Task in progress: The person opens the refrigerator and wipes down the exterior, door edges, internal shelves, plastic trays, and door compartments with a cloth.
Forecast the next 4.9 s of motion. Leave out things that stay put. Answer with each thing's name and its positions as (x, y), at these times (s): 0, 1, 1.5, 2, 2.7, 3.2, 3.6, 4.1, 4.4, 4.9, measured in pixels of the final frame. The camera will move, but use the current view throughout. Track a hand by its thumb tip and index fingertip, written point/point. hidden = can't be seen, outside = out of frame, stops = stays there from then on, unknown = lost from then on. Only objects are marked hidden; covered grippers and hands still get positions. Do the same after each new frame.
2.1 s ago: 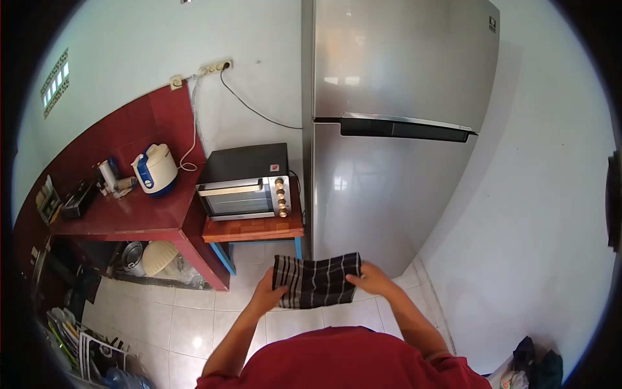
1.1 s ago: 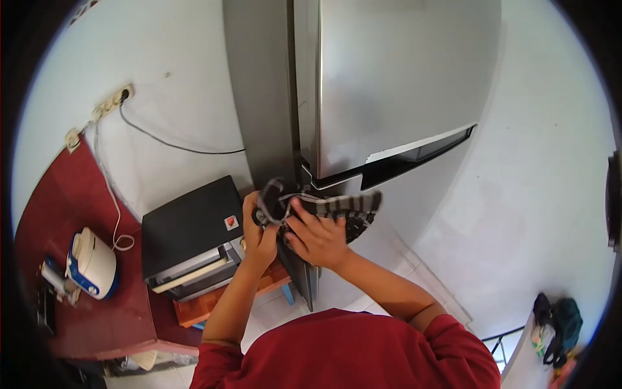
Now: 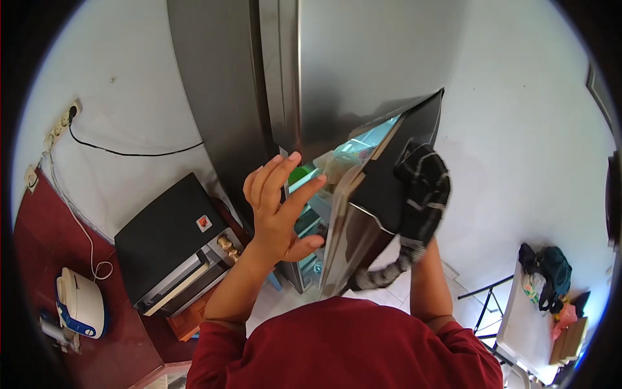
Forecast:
black plaid cloth: (420, 209) (519, 241) (534, 230) (547, 262) (551, 258) (535, 247) (539, 247) (527, 233) (512, 199) (505, 176)
lower refrigerator door: (374, 204) (427, 203) (431, 199) (431, 186) (449, 191) (449, 196) (449, 196) (453, 208) stops
left hand: (332, 237)/(319, 178) (495, 285)/(508, 256) (522, 278)/(533, 255) (525, 270)/(539, 250) (531, 284)/(549, 255) (522, 282)/(524, 261) (534, 244)/(531, 236) (512, 207)/(513, 201) (500, 159)/(495, 153) (501, 130)/(498, 140)
right hand: (408, 186)/(406, 171) (496, 247)/(491, 234) (526, 257)/(520, 244) (539, 250)/(534, 238) (549, 265)/(550, 247) (537, 241)/(529, 214) (538, 230)/(528, 203) (534, 239)/(545, 206) (517, 199)/(519, 173) (513, 171)/(518, 161)

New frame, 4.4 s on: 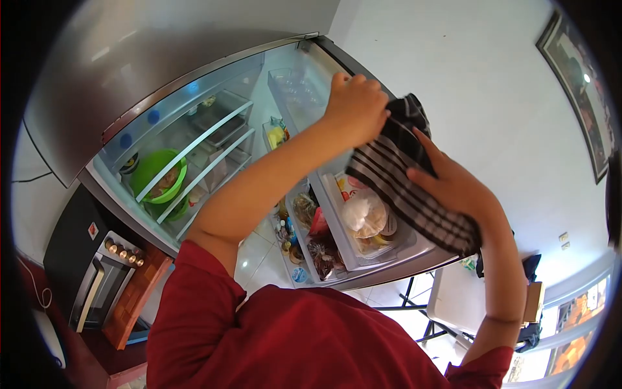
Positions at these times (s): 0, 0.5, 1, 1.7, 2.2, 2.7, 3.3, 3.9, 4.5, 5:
black plaid cloth: (403, 170) (393, 137) (448, 104) (412, 164) (364, 83) (327, 59) (295, 51) (295, 61) (333, 79) (394, 119)
left hand: (383, 112)/(375, 106) (381, 71)/(381, 87) outside (424, 114)/(421, 113) (284, 125)/(280, 109) (254, 172)/(253, 166) (265, 109)/(263, 105) (269, 122)/(269, 118) (272, 123)/(273, 118) (269, 124)/(273, 121)
right hand: (409, 171)/(417, 132) (406, 129)/(418, 115) (507, 82)/(475, 78) (418, 185)/(430, 143) (363, 96)/(383, 71) (325, 67)/(344, 47) (286, 59)/(305, 41) (285, 66)/(307, 50) (321, 75)/(347, 73) (396, 117)/(417, 124)

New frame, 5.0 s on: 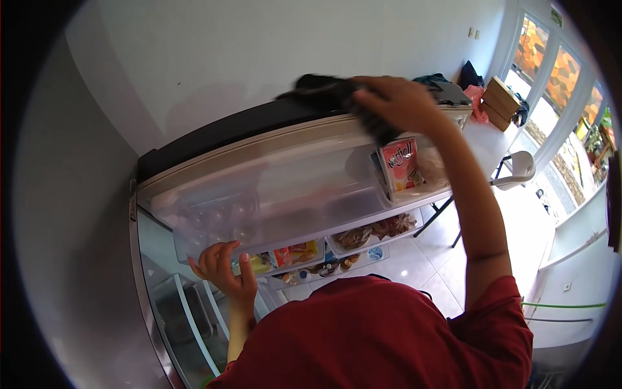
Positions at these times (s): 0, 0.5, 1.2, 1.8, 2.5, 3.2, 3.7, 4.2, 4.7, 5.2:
black plaid cloth: (345, 99) (292, 121) (420, 83) (435, 89) (386, 99) (380, 103) (366, 109) (365, 112) (312, 139) (312, 139)
left hand: (244, 253)/(239, 245) (303, 234)/(297, 215) (326, 240)/(312, 211) (325, 233)/(310, 207) (328, 237)/(310, 212) (321, 234)/(309, 219) (322, 232)/(309, 218) (321, 231)/(307, 217) (321, 231)/(306, 214) (325, 234)/(313, 213)
right hand: (357, 95)/(361, 82) (292, 111)/(295, 98) (422, 71)/(423, 71) (446, 89)/(449, 80) (415, 115)/(411, 106) (400, 112)/(400, 107) (385, 116)/(385, 107) (377, 109)/(374, 100) (393, 121)/(381, 98) (449, 177)/(454, 161)

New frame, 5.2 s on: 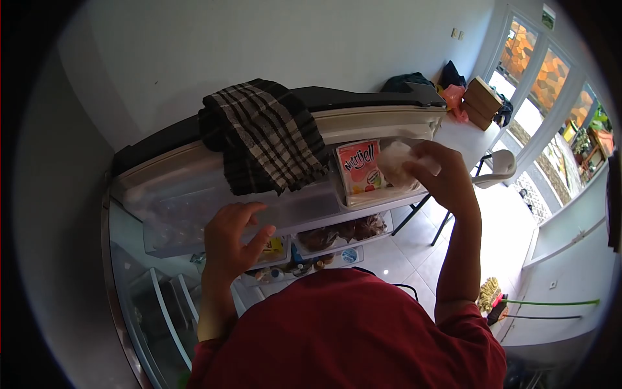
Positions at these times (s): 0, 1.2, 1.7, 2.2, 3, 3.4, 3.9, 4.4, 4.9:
black plaid cloth: (264, 136) (264, 136) (269, 140) (307, 149) (247, 153) (184, 162) (199, 155) (258, 146) (178, 164)
lower refrigerator door: (287, 199) (287, 199) (274, 197) (279, 195) (268, 199) (266, 201) (266, 198) (264, 204) (258, 201)
knotted clear plastic bag of food: (398, 163) (276, 223) stops
left hand: (274, 228)/(263, 208) (255, 224)/(242, 195) (268, 154)/(253, 101) (324, 152)/(299, 95) (253, 159)/(236, 99) (191, 169)/(171, 128) (205, 167)/(190, 126) (277, 160)/(262, 118) (201, 167)/(177, 132)
right hand: (406, 171)/(414, 155) (314, 176)/(316, 150) (411, 106)/(414, 93) (403, 108)/(411, 100) (411, 110)/(417, 100) (412, 109)/(419, 100) (411, 107)/(419, 99) (410, 104)/(416, 97) (414, 102)/(418, 96)

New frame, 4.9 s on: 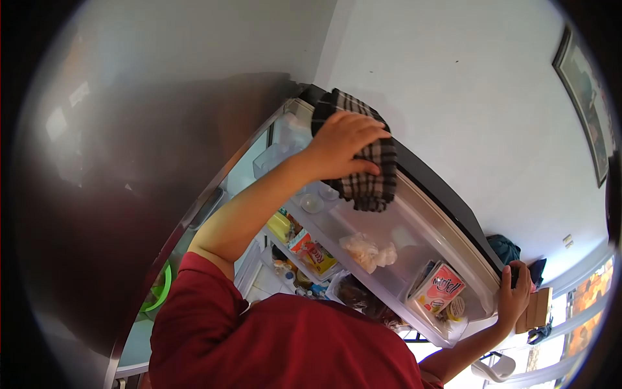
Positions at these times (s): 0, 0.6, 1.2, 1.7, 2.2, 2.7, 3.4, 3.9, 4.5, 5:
black plaid cloth: (360, 151) (313, 117) (321, 120) (363, 143) (412, 186) (463, 262) (486, 271) (505, 278) (458, 290) (446, 302)
lower refrigerator door: (369, 229) (374, 227) (375, 231) (369, 228) (375, 233) (370, 250) (384, 252) (394, 252) stops
left hand: (377, 173)/(388, 136) (294, 135)/(301, 116) (298, 130)/(303, 114) (349, 163)/(356, 150) (445, 190)/(422, 170) (497, 273)/(501, 238) (468, 220)/(448, 196) (469, 216)/(453, 200) (465, 209)/(451, 195) (464, 216)/(452, 200)
right hand: (510, 267)/(514, 266) (508, 268)/(515, 265) (509, 268)/(515, 266) (509, 266)/(515, 264) (506, 265)/(514, 264) (515, 261)/(510, 255) (497, 253)/(507, 251) (520, 284)/(515, 269) (464, 278)/(462, 272) (451, 287)/(450, 280)

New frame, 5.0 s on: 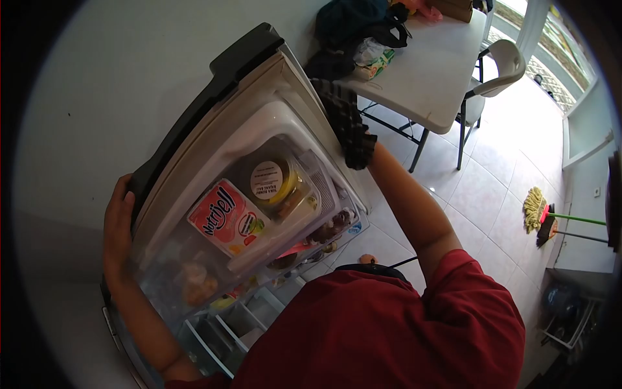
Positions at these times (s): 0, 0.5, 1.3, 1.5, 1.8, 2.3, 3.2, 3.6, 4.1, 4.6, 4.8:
black plaid cloth: (345, 122) (376, 183) (390, 164) (384, 212) hidden hidden (216, 97) (217, 131) (199, 144) (141, 241) (130, 253)
lower refrigerator door: (233, 209) (250, 236) (258, 238) (268, 248) hidden hidden (231, 338) stops
left hand: (128, 189)/(134, 178) (132, 228)/(139, 206) (127, 206)/(133, 189) (130, 211)/(140, 208) unknown
right hand: (320, 114)/(314, 110) (356, 179)/(350, 174) (360, 194)/(361, 180) (378, 187)/(373, 181) unknown

